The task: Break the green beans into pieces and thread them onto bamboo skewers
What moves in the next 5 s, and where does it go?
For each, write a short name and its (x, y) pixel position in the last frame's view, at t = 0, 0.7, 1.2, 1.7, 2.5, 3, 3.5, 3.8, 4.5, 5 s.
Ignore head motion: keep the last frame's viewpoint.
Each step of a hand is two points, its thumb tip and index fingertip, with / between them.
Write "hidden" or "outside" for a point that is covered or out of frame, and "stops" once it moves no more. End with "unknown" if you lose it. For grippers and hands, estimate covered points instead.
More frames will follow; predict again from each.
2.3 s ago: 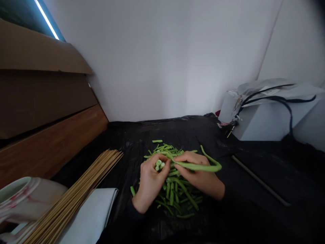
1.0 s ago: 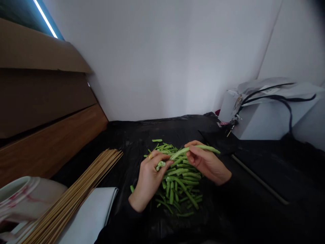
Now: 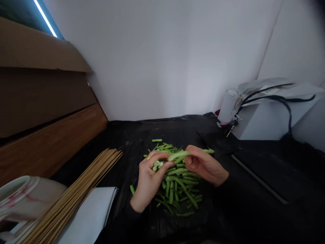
long green bean: (189, 153) (189, 156) (189, 153) (194, 149) (191, 150) (186, 141) (169, 144) (162, 135) (158, 140) (151, 157)
handful of short green bean pieces: (158, 165) (151, 161) (150, 160) (140, 156) (159, 169) (175, 188) (167, 173) (162, 166) (164, 171) (169, 177)
left hand: (172, 162)/(171, 159) (167, 158)/(166, 155) (165, 156)/(163, 154) (140, 144)/(141, 143) (174, 165)/(173, 166) (180, 179)/(187, 177) (174, 169)/(176, 169) (170, 162)/(171, 165) (176, 167)/(177, 164) (176, 174)/(180, 176)
right hand: (188, 149)/(192, 158) (180, 155)/(183, 163) (185, 151)/(190, 158) (191, 145)/(196, 153) (189, 148)/(188, 150) (186, 149)/(177, 148) (182, 160)/(175, 163) (184, 155)/(174, 148) (187, 149)/(179, 140) (184, 154)/(174, 146)

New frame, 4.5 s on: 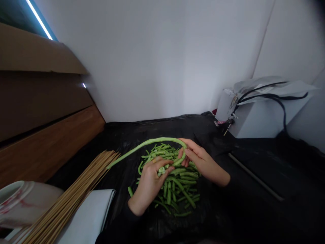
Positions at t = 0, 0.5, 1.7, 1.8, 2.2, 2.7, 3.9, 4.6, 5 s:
long green bean: (155, 140) (148, 158) (166, 132) (178, 121) (191, 129) (200, 123) (226, 137) (212, 143) (214, 150)
handful of short green bean pieces: (162, 171) (167, 177) (147, 163) (149, 164) (184, 201) (180, 198) (161, 171) (159, 173) (154, 169)
left hand: (173, 167)/(174, 164) (174, 174)/(178, 176) (155, 157)/(157, 159) (158, 159)/(160, 161) (188, 196)/(192, 194) (188, 190)/(193, 186) (177, 173)/(175, 174) (174, 170)/(172, 174) (166, 164)/(166, 167)
right hand: (184, 149)/(176, 140) (181, 154)/(171, 147) (192, 142)/(189, 139) (195, 140)/(192, 136) (193, 141)/(187, 140) (190, 142)/(186, 141) (179, 158)/(179, 160) (184, 153)/(187, 157) (181, 155)/(184, 160)

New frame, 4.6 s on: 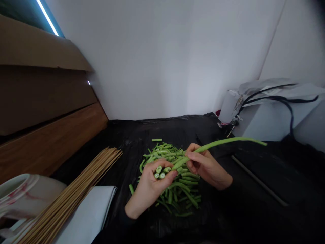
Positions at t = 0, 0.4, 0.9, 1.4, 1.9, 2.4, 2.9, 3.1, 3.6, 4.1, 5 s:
long green bean: (216, 144) (218, 151) (230, 170) (224, 168) (232, 162) (231, 153) (231, 156) (227, 157) (209, 166) (230, 159) (226, 175)
handful of short green bean pieces: (161, 172) (156, 168) (148, 161) (145, 160) (133, 157) (128, 158) hidden hidden hidden hidden hidden
left hand: (176, 170)/(174, 174) (169, 164)/(168, 167) (158, 155)/(157, 160) (157, 153)/(157, 156) (144, 147)/(141, 149) (132, 146)/(130, 148) (148, 149)/(154, 149) (161, 158)/(160, 152) (159, 158)/(160, 161) (170, 174)/(174, 175) (172, 168)/(173, 161)
right hand: (187, 153)/(190, 157) (184, 155)/(187, 160) (175, 164)/(174, 165) (180, 157)/(179, 158) (181, 155)/(182, 159) (189, 147)/(192, 154) (185, 151)/(188, 158) (184, 152)/(186, 159) (174, 170)/(177, 174) (180, 155)/(181, 161) (177, 166)/(176, 163)

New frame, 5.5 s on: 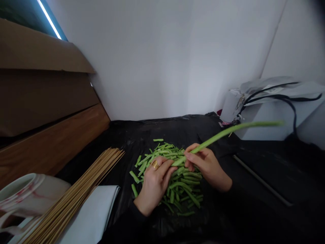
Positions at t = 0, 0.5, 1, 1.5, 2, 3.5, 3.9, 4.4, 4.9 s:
long green bean: (221, 135) (202, 144) (206, 153) (202, 149) (212, 144) (190, 150) (196, 147) (195, 148) (191, 153)
left hand: (174, 168)/(176, 163) (173, 168)/(173, 165) (168, 162)/(169, 164) (157, 154)/(159, 151) (145, 149)/(147, 146) (162, 161)/(164, 166) (183, 180)/(181, 186) (191, 202)/(189, 203) (175, 167)/(176, 169)
right hand: (185, 155)/(185, 156) (187, 154)/(186, 156) (182, 159)/(179, 158) (188, 150)/(186, 151) (192, 146)/(191, 147) (186, 157)/(179, 151) (195, 149)/(190, 143) (193, 150)/(188, 145) (187, 156)/(185, 158)

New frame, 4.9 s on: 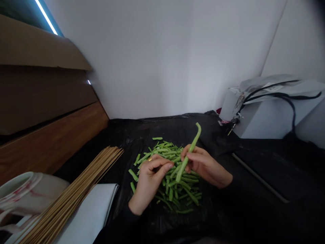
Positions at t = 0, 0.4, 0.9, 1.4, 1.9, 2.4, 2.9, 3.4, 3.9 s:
long green bean: (190, 151) (192, 147) (192, 148) (184, 154) (183, 150) (194, 144) (198, 144) (190, 152) (189, 153)
left hand: (173, 165)/(174, 167) (179, 172)/(175, 170) (175, 168)/(173, 168) (163, 157)/(162, 154) (157, 154)/(157, 149) (145, 149)/(147, 144) (159, 156)/(161, 149) (171, 167)/(173, 161) (174, 176)/(184, 174)
right hand: (186, 154)/(184, 157) (184, 156)/(182, 156) (188, 152)/(187, 153) (185, 154)/(183, 156) (192, 144)/(190, 147) (202, 134)/(200, 141) (204, 136)/(202, 141) (195, 140)/(193, 147) (187, 147)/(182, 147)

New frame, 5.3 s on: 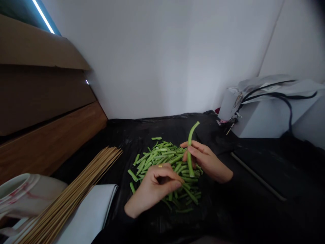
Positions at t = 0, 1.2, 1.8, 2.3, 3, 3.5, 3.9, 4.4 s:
long green bean: (189, 148) (192, 152) (190, 155) (185, 155) (178, 165) (175, 157) (183, 174) (184, 170)
left hand: (182, 183)/(183, 184) (182, 177)/(179, 176) (176, 170)/(176, 172) (170, 164)/(171, 165) (162, 159)/(162, 156) (161, 158)/(159, 152) (167, 161)/(166, 157) (159, 156)/(160, 151)
right hand: (187, 147)/(181, 147) (180, 165)/(178, 164) (187, 156)/(188, 157) (184, 155)/(181, 156) (175, 165)/(171, 167) (185, 156)/(174, 159) (177, 170)/(173, 174) (178, 167)/(174, 172)

